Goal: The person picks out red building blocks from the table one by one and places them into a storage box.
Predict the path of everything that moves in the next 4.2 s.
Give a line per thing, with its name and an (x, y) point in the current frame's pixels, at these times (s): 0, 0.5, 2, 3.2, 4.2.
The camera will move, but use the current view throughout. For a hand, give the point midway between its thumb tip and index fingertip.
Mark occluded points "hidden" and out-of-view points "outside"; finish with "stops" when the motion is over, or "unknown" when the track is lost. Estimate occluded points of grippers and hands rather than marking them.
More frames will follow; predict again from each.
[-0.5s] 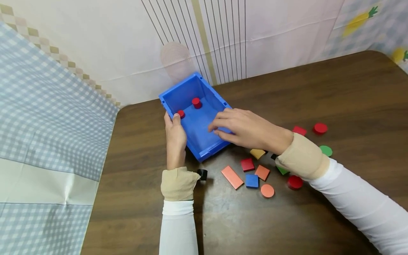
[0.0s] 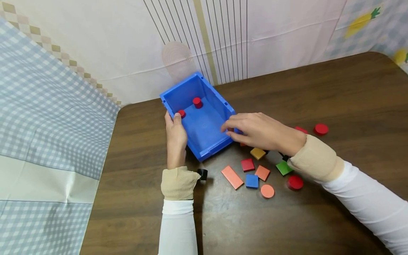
right hand: (227, 135) (232, 137) (245, 161) (246, 168) (247, 167)

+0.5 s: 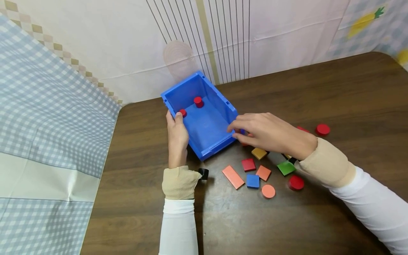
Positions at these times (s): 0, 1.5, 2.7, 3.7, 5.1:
red square block: (249, 164) (249, 164) (247, 164) (247, 164) (234, 150)
right hand: (233, 137) (246, 161) (247, 168) (248, 167) (233, 151)

